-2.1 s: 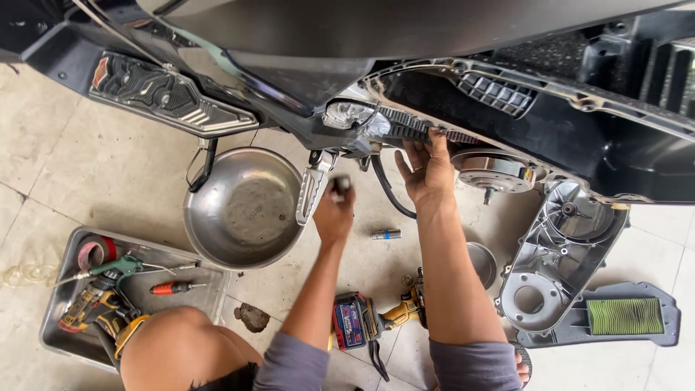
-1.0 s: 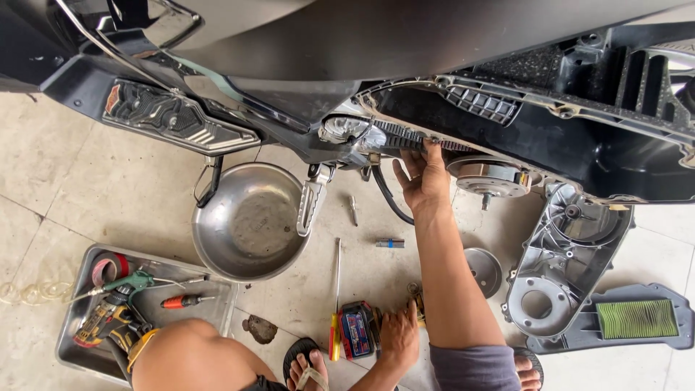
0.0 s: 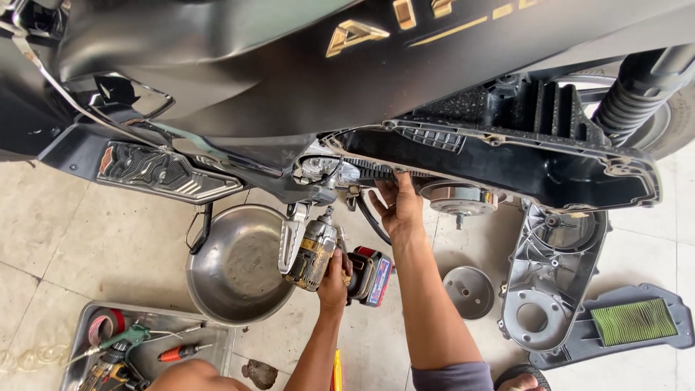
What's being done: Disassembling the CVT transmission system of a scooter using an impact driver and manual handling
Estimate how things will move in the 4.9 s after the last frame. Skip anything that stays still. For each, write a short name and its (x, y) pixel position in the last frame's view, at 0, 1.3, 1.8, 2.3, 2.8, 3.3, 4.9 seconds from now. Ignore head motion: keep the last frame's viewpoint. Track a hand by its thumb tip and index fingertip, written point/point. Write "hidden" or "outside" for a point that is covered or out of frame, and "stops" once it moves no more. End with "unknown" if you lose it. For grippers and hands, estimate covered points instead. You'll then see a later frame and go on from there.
yellow cordless impact wrench with red and blue battery: (337, 264) (340, 236) (339, 239) (340, 284) (358, 336) (351, 319) (351, 319)
left hand: (334, 246)/(342, 268) (338, 221)/(347, 217) (336, 222)/(347, 223) (335, 268)/(344, 262) (359, 314)/(352, 328) (358, 177)/(300, 162) (413, 308)/(392, 277)
right hand: (396, 167)/(394, 179) (392, 169)/(389, 180) (390, 169)/(388, 179) (395, 174)/(388, 177) (395, 173)/(388, 178) (391, 171)/(389, 180) (365, 167)/(373, 166)

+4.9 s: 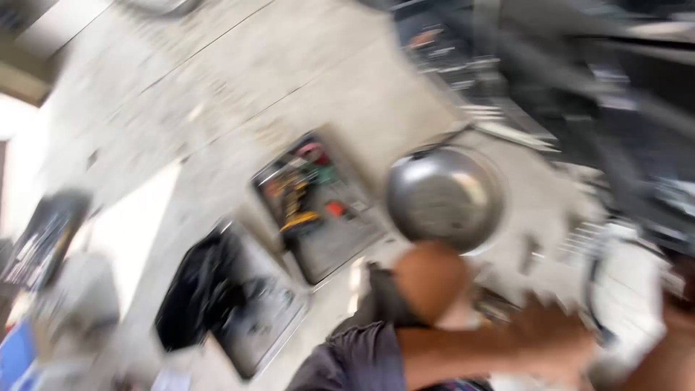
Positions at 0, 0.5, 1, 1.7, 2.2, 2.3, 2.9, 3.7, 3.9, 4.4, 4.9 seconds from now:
yellow cordless impact wrench with red and blue battery: (494, 307) (494, 307) (494, 307) (509, 346) (527, 341) (542, 330) (619, 280) (612, 272) (626, 275) (621, 270) (630, 271)
short steel socket: hidden hidden hidden hidden outside outside outside (660, 206) (673, 208) (662, 206) (664, 206)
left hand: (583, 387)/(577, 339) (284, 343)/(273, 339) (267, 342)/(257, 343) (517, 353)/(490, 333) (548, 326)/(541, 339) (560, 313)/(557, 318) (635, 256)/(634, 285) (621, 252)/(631, 263) (631, 251)/(642, 268) (629, 251)/(633, 260) (634, 251)/(638, 260)

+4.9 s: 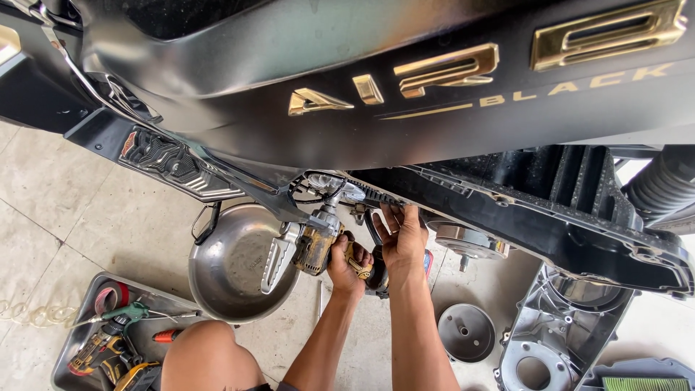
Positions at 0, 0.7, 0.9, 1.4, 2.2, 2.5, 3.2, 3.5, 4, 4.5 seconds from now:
yellow cordless impact wrench with red and blue battery: (342, 255) (331, 317) (330, 352) (343, 355) (357, 346) stops
round metal clutch bell: (466, 331) (466, 331) (466, 331) (466, 331) (466, 331) (466, 331) (466, 331) (466, 331) (466, 331) (465, 315)
short steel socket: (333, 199) (320, 258) (334, 295) (359, 304) (373, 304) stops
left hand: (340, 237)/(350, 240) (326, 299)/(338, 300) (324, 327)/(339, 328) (344, 333)/(324, 348) (379, 197)/(318, 177) (378, 201)/(317, 178) (388, 199)/(336, 179) (390, 199)/(339, 180) (367, 307)/(359, 272) (405, 328)/(399, 300)
right hand: (403, 201)/(401, 207) (406, 202)/(398, 208) (406, 204)/(398, 210) (411, 204)/(400, 206) (411, 197)/(402, 207) (412, 196)/(403, 207) (412, 198)/(404, 206) (414, 199)/(405, 207) (425, 233)/(426, 233) (483, 338)/(476, 352)

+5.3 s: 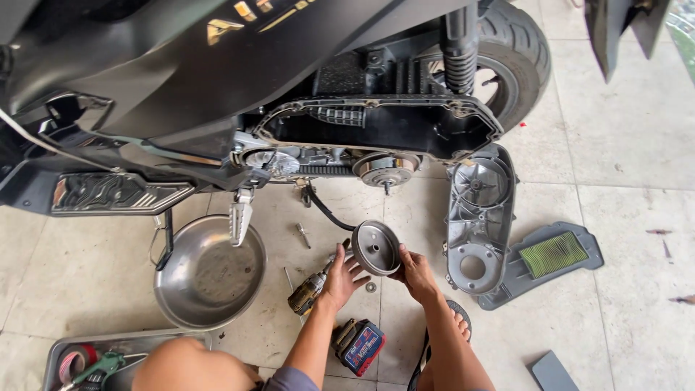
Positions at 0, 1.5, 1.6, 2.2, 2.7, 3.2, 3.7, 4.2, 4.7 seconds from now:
round metal clutch bell: (376, 248) (372, 176) (372, 174) (379, 163) (382, 174) (389, 170) (390, 169) (388, 163) (388, 163)
left hand: (338, 239)/(349, 238) (357, 167)/(350, 186) (366, 164)/(345, 181) (362, 181)/(358, 185) (369, 170)/(375, 188) (381, 172)/(386, 182) (380, 171)/(376, 181) (378, 171)/(370, 184) (349, 225)/(344, 232)
right hand: (401, 244)/(393, 258) (394, 184)/(386, 192) (392, 169)/(392, 185) (398, 156)/(389, 177) (508, 126)/(530, 128) (482, 61)/(527, 12) (502, 92)/(545, 87) (486, 164)/(504, 149) unknown

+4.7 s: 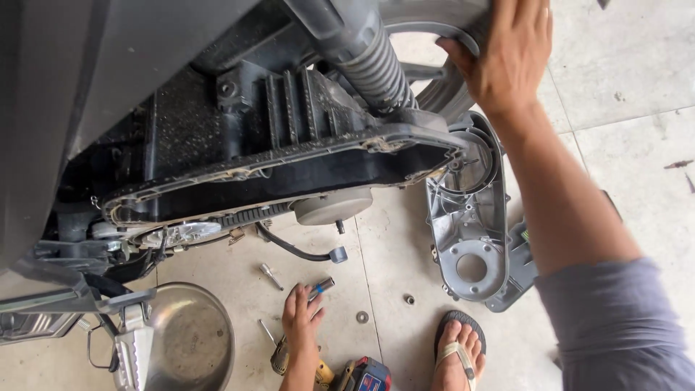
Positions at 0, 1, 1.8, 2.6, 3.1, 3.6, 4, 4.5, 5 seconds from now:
yellow cordless impact wrench with red and blue battery: (323, 371) (305, 357) (310, 362) (312, 355) (313, 352) (313, 352) (318, 352) (316, 357) (313, 370)
flat metal washer: (362, 317) hidden (352, 313) (347, 305) (335, 223) (334, 217) (333, 211) hidden hidden
small steel nut: (408, 299) hidden hidden hidden (342, 225) (339, 221) (337, 214) (338, 218) (331, 219)
left hand: (297, 287)/(302, 285) (313, 343)/(308, 338) (302, 330)/(295, 321) (294, 342)/(285, 334) (293, 344)/(279, 335) (293, 344)/(280, 335) (298, 352)/(294, 364) (294, 344)/(313, 344) (298, 351)/(306, 357)

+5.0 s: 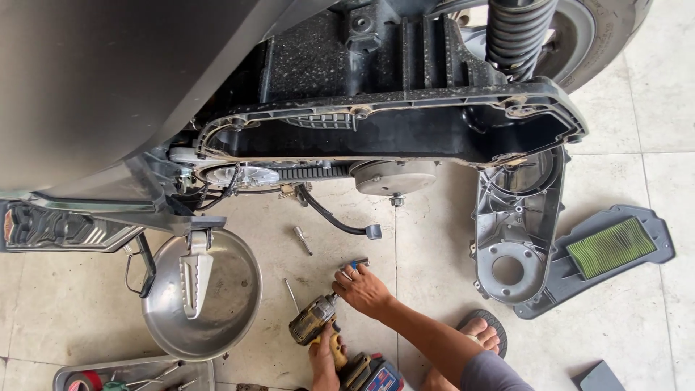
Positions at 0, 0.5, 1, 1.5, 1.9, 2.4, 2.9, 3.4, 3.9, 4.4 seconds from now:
yellow cordless impact wrench with red and blue battery: (336, 348) (322, 353) (344, 342) (424, 325) (429, 294) (429, 289) (428, 288) (426, 287) stops
long socket with blue band: (356, 264) (373, 269) (391, 275) (408, 281) (412, 227) (412, 219) (413, 216) (412, 215) stops
short steel socket: (338, 291) (352, 277) (366, 282) (387, 290) hidden hidden hidden hidden hidden hidden
left hand: (326, 325)/(332, 334) (314, 336)/(322, 337) (349, 332)/(349, 327) (385, 319)/(395, 296) (421, 231)/(428, 234) (428, 226)/(424, 227) (425, 220)/(425, 222) (426, 222)/(418, 218) (426, 230)/(422, 227) (405, 207)/(408, 212)
right hand: (346, 292)/(338, 281) (359, 285)/(350, 273) (380, 286)/(371, 266) (398, 319)/(408, 295) (412, 293)/(423, 263) (412, 287)/(420, 263) (411, 287)/(418, 265) (411, 287)/(419, 261) stops

